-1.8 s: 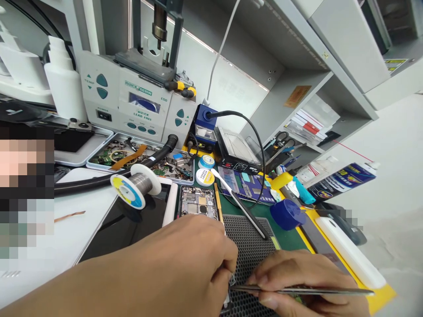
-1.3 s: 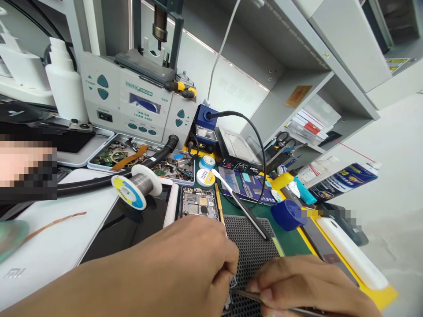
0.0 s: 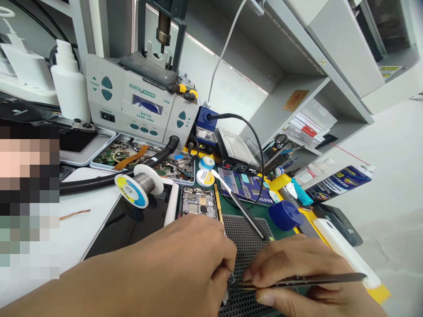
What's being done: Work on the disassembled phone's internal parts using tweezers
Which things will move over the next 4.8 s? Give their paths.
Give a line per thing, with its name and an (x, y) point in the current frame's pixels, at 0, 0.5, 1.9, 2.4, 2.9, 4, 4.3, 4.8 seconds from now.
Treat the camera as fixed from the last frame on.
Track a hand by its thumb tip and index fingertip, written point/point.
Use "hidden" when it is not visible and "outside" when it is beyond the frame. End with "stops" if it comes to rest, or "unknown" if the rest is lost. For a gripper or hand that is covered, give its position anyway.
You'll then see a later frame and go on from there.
metal tweezers: (299, 281) (296, 278) (291, 272) (292, 270) (290, 271) (292, 274) stops
left hand: (221, 271)/(221, 295) (220, 275)/(218, 293) (221, 278)/(221, 294) (218, 273)/(223, 287) (222, 276)/(219, 294) (219, 270)/(220, 297) (221, 272)/(223, 287) (218, 269)/(220, 284)
right hand: (252, 298)/(252, 299) (252, 298)/(252, 299) (251, 289)/(252, 285) (251, 288)/(251, 281) (250, 288)/(253, 286) (251, 290)/(253, 290) (248, 287)/(251, 288) (249, 290)/(251, 291)

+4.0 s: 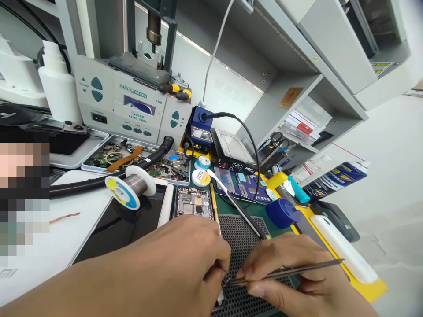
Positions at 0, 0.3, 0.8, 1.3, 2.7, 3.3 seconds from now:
metal tweezers: (286, 272) (285, 271) (286, 273) (286, 279) (262, 235) (259, 220)
left hand: (213, 270)/(214, 297) (215, 272)/(218, 287) (213, 269)/(215, 284) (213, 274)/(216, 294) (205, 251)/(218, 268) (214, 238)/(219, 249)
right hand: (245, 289)/(247, 290) (241, 286)/(245, 287) (243, 289)/(245, 291) (242, 298)/(241, 296) (250, 235)/(252, 243) (251, 212)/(247, 229)

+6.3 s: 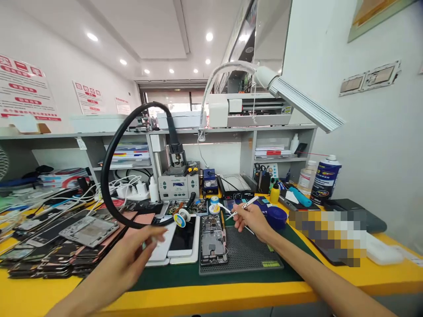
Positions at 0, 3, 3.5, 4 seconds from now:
metal tweezers: (243, 208) (236, 234) (239, 226) (236, 219)
solder wire spool: (182, 217) hidden hidden (210, 239)
right hand: (229, 207)/(227, 205) (220, 231)/(219, 235) (223, 224)/(221, 227) (227, 219)/(221, 216)

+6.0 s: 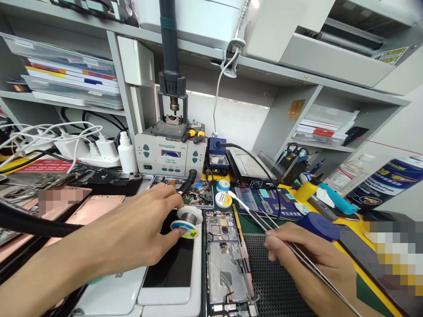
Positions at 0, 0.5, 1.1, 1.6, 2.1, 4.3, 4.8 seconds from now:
metal tweezers: (303, 258) (310, 271) (324, 282) (325, 281) (323, 279) (293, 291) (289, 294)
solder wire spool: hidden (193, 228) (203, 229) (215, 223) (224, 228) (227, 225) (227, 225)
right hand: (270, 238)/(266, 246) (275, 248)/(271, 250) (283, 258)/(282, 262) (284, 258)/(285, 263) (283, 254)/(281, 258) (260, 283)/(257, 290) (259, 287)/(258, 296)

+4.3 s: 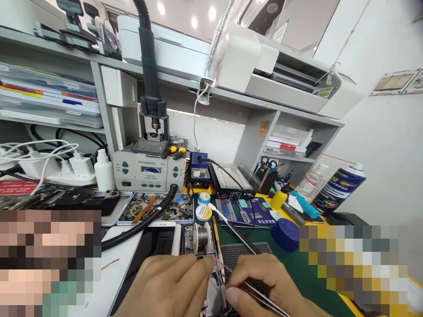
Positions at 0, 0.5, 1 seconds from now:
metal tweezers: (256, 293) (254, 298) (259, 302)

